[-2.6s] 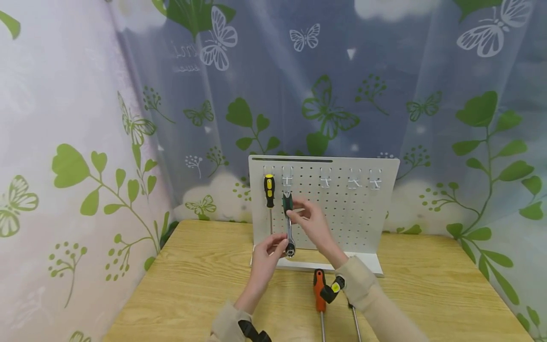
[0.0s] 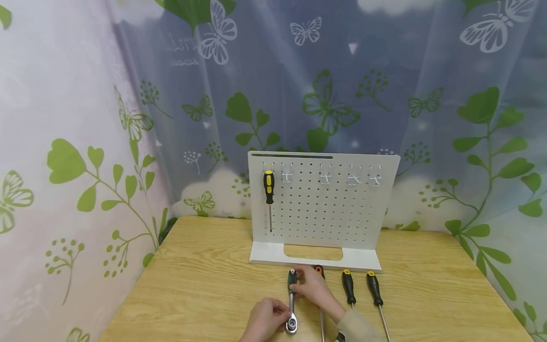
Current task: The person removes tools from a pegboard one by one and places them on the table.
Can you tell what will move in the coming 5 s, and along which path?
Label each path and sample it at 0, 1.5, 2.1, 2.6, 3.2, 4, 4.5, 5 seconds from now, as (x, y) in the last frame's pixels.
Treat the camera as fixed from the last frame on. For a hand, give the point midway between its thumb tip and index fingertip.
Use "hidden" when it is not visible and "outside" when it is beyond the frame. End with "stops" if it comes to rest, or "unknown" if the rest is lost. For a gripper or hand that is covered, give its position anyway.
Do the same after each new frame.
screwdriver with yellow-patched black handle: (269, 200) (269, 200) (269, 200) (269, 200) (270, 203) (270, 208) (270, 214) (269, 229)
left hand: (290, 306) (274, 265) (266, 216) (270, 214) (271, 216) (272, 222) (272, 229) (270, 243)
right hand: (291, 272) (295, 239) (285, 201) (277, 190) (273, 189) (272, 191) (272, 196) (270, 206)

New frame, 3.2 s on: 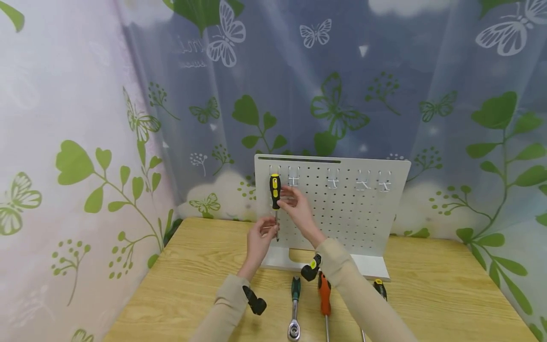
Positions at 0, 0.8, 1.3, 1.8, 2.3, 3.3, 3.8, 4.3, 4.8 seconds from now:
screwdriver with yellow-patched black handle: (276, 206) (276, 212) (276, 218) (274, 233) (272, 259) (268, 298) (265, 304) stops
left hand: (276, 220) (278, 226) (277, 233) (275, 248) (273, 272) (268, 312) (266, 316) (262, 316) (261, 314)
right hand: (280, 192) (278, 195) (278, 199) (276, 210) (275, 231) (271, 267) (270, 273) stops

